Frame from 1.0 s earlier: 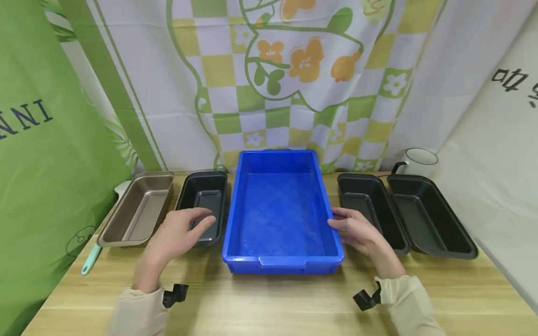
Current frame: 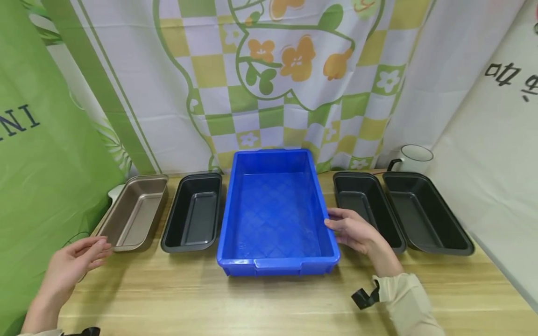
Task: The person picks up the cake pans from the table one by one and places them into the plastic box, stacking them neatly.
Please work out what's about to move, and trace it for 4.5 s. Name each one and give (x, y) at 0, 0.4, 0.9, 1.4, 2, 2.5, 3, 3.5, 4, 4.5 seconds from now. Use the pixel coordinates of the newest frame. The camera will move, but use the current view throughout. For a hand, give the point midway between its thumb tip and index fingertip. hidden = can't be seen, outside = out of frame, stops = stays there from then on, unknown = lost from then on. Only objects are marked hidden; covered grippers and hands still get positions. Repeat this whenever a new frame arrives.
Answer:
gold loaf pan: (134, 213) (134, 213) (133, 213) (137, 214) (132, 211) (143, 188) (184, 170) (233, 171) (264, 190) (275, 190)
left hand: (113, 239) (102, 251) (112, 248) (113, 251) (113, 247) (124, 229) (165, 207) (212, 201) (243, 204) (257, 204)

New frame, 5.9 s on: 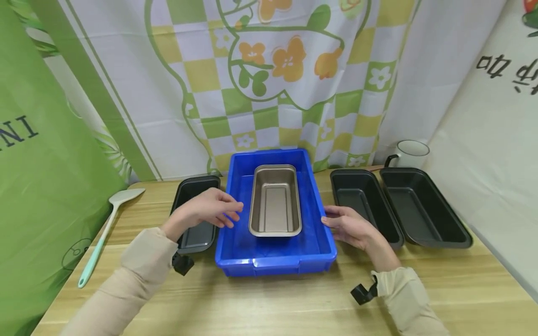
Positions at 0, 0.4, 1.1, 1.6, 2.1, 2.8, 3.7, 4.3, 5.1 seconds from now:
black loaf pan: (195, 212) (195, 212) (195, 212) (195, 212) (195, 212) (191, 215) (191, 215) (180, 205) (183, 181)
left hand: (246, 208) (200, 200) (155, 246) (167, 252) (169, 246) (176, 248) (178, 250) (177, 245) (185, 222)

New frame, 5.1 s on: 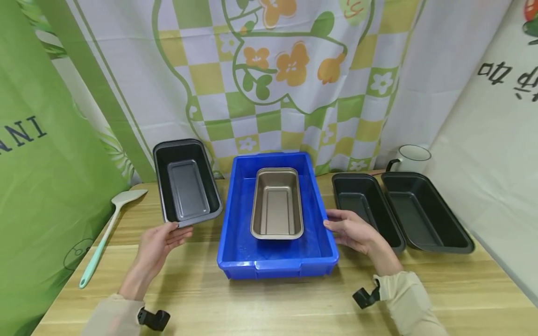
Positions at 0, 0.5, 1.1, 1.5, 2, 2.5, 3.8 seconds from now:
black loaf pan: (187, 182) (206, 166) (249, 165) (273, 187) (277, 197) (278, 200) (278, 202)
left hand: (187, 223) (205, 209) (242, 205) (261, 215) (259, 228) (259, 232) (227, 209)

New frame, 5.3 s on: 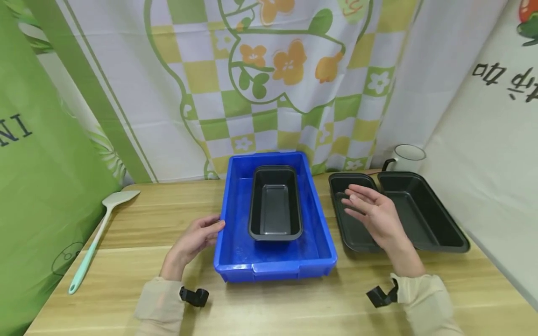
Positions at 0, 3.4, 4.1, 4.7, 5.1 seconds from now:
black loaf pan: (422, 211) (425, 212) (425, 202) (410, 180) (385, 172)
right hand: (351, 192) (468, 241) (458, 234) (434, 219) (410, 211)

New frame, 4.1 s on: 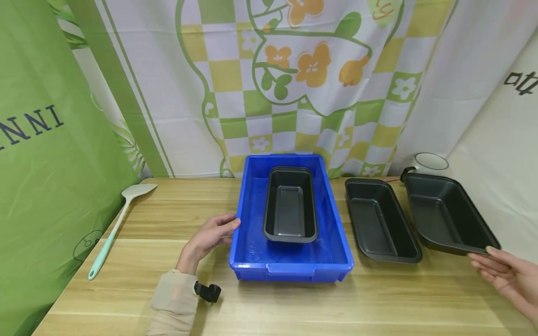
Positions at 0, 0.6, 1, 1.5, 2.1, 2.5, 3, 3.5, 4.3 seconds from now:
black loaf pan: (448, 213) (435, 190) (408, 180) (385, 169) (348, 164) (319, 180) (300, 192) (295, 194) (289, 200)
right hand: (484, 248) (460, 231) (433, 222) (414, 209) (377, 202) (350, 206) (327, 211) (319, 224) (314, 234)

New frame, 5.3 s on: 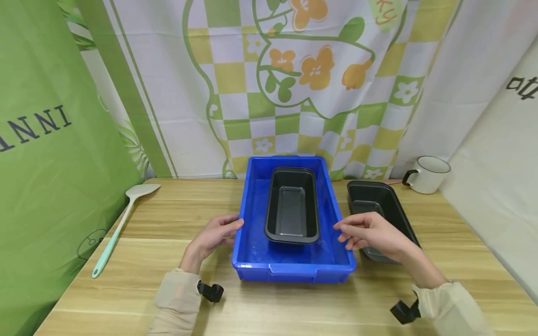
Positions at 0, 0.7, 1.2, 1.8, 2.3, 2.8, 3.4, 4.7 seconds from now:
black loaf pan: (382, 217) (382, 217) (382, 217) (382, 217) (382, 221) (379, 219) (376, 218) (370, 188)
right hand: (341, 226) (395, 225) (429, 233) (422, 255) (418, 263) (412, 259) (408, 256) (397, 225)

